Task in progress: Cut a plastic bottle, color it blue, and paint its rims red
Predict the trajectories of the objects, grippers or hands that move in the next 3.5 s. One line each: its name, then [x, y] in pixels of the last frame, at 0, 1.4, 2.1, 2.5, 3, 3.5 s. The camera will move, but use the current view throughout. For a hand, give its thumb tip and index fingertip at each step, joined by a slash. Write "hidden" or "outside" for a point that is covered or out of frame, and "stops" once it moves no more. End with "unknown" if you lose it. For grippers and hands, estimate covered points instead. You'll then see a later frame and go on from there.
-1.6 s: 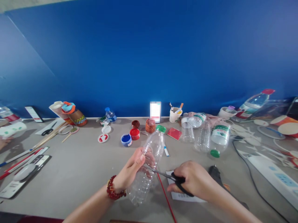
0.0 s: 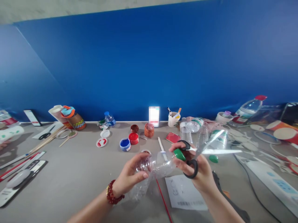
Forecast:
clear ribbed plastic bottle body: [140, 185] [139, 178] [113, 161] [142, 164] [174, 149] hidden
bottle top with green cap: [165, 162] hidden [108, 130] stops
black-handled scissors: [196, 155] hidden [155, 159] [154, 169] [188, 161] hidden
left hand: [148, 174]/[150, 158] [131, 189]/[135, 159] [94, 154]/[105, 139] [129, 161]/[136, 145] [156, 181]/[158, 180] [169, 184]/[164, 184]

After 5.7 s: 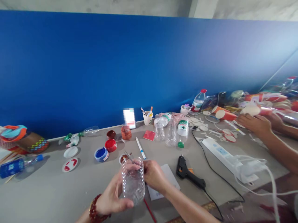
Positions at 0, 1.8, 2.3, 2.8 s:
clear ribbed plastic bottle body: [133, 182] [116, 182] [109, 182] [109, 176]
black-handled scissors: [135, 164] [125, 167] [120, 166] [115, 162]
small white paper disc: hidden hidden [197, 116] [146, 144]
left hand: [131, 213]/[139, 169] [104, 207]/[123, 171] [97, 209]/[116, 168] [100, 201]/[109, 163]

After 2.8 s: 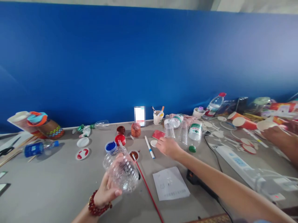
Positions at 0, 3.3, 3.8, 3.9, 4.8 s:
clear ribbed plastic bottle body: [122, 170] [111, 168] [112, 168] [114, 169] [133, 184]
black-handled scissors: [129, 158] [123, 157] [124, 158] [125, 158] [138, 164]
long red paintbrush: [148, 188] [170, 155] [169, 154] [168, 154] [175, 161]
left hand: [115, 193]/[121, 158] [105, 181]/[107, 153] [107, 179]/[109, 153] unknown
right hand: [159, 146]/[159, 149] [170, 155]/[173, 156] [170, 155]/[171, 157] [169, 155]/[171, 157] [153, 168]/[150, 173]

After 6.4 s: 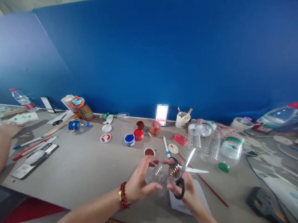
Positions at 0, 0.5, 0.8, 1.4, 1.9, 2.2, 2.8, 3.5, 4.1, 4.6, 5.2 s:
clear ribbed plastic bottle body: [162, 175] [163, 177] [164, 179] [158, 176] [150, 164] [149, 161] [147, 158] [149, 160] [149, 161] [149, 162] [146, 169]
black-handled scissors: [182, 171] [181, 171] [181, 171] [179, 173] [172, 176] [172, 172] [168, 175] [168, 175] [168, 175] [170, 175] [173, 177]
left hand: [162, 187]/[159, 165] [150, 164]/[150, 162] [143, 155]/[147, 149] [163, 185]/[160, 161] [153, 171]/[149, 152] [149, 167]/[147, 152] [147, 161]/[144, 152] [149, 163]/[146, 157] [149, 163]/[146, 156] [148, 167]/[145, 155] [149, 173]/[144, 157]

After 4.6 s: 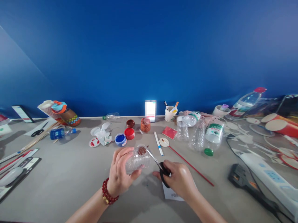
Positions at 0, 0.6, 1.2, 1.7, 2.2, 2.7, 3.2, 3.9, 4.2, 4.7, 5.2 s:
clear ribbed plastic bottle body: [138, 160] [135, 167] [136, 171] [134, 192] [136, 180] [140, 183] [141, 182] [144, 187] [148, 191] [144, 184] [142, 188]
black-handled scissors: [161, 168] [163, 169] [165, 173] [166, 190] [170, 185] [165, 184] [168, 183] [171, 184] [174, 185] [177, 185] [171, 182]
left hand: [139, 164]/[133, 153] [139, 171]/[132, 155] [139, 179]/[132, 160] [136, 204]/[129, 179] [139, 195]/[132, 168] [143, 198]/[135, 171] [143, 199]/[138, 170] [145, 210]/[144, 172] [146, 217]/[149, 176] [140, 186]/[148, 164] [140, 183]/[150, 169]
right hand: [155, 170]/[168, 177] [158, 173]/[171, 178] [161, 177]/[174, 182] [161, 197]/[174, 198] [165, 196]/[181, 195] [161, 197]/[175, 194] [164, 191]/[179, 192] [165, 192]/[180, 192] [169, 193]/[184, 194] [172, 197]/[184, 196] [167, 193]/[178, 185]

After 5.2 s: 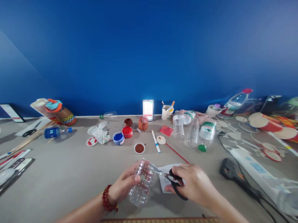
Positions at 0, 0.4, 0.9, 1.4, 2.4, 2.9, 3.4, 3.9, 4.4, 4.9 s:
clear ribbed plastic bottle body: [142, 183] [141, 176] [138, 162] [139, 158] [145, 153] [150, 149] [154, 148] [141, 143] [135, 147] [136, 150]
black-handled scissors: [169, 177] [168, 167] [162, 159] [164, 156] [169, 158] [173, 156] [174, 149] [180, 136] [174, 136] [168, 133]
left hand: [140, 178]/[149, 165] [139, 170]/[147, 160] [141, 161]/[143, 146] [143, 158]/[143, 144] [152, 161]/[150, 141] [156, 155]/[155, 139] [158, 148]/[157, 138] [140, 138]/[143, 129] [130, 150]/[138, 141] [132, 155]/[140, 143]
right hand: [165, 186]/[175, 179] [163, 171]/[175, 174] [159, 166]/[170, 165] [161, 160]/[171, 162] [165, 165]/[178, 166] [168, 163]/[181, 165] [168, 152]/[181, 159] [179, 138]/[185, 141] [175, 137]/[180, 143] [172, 137]/[173, 134]

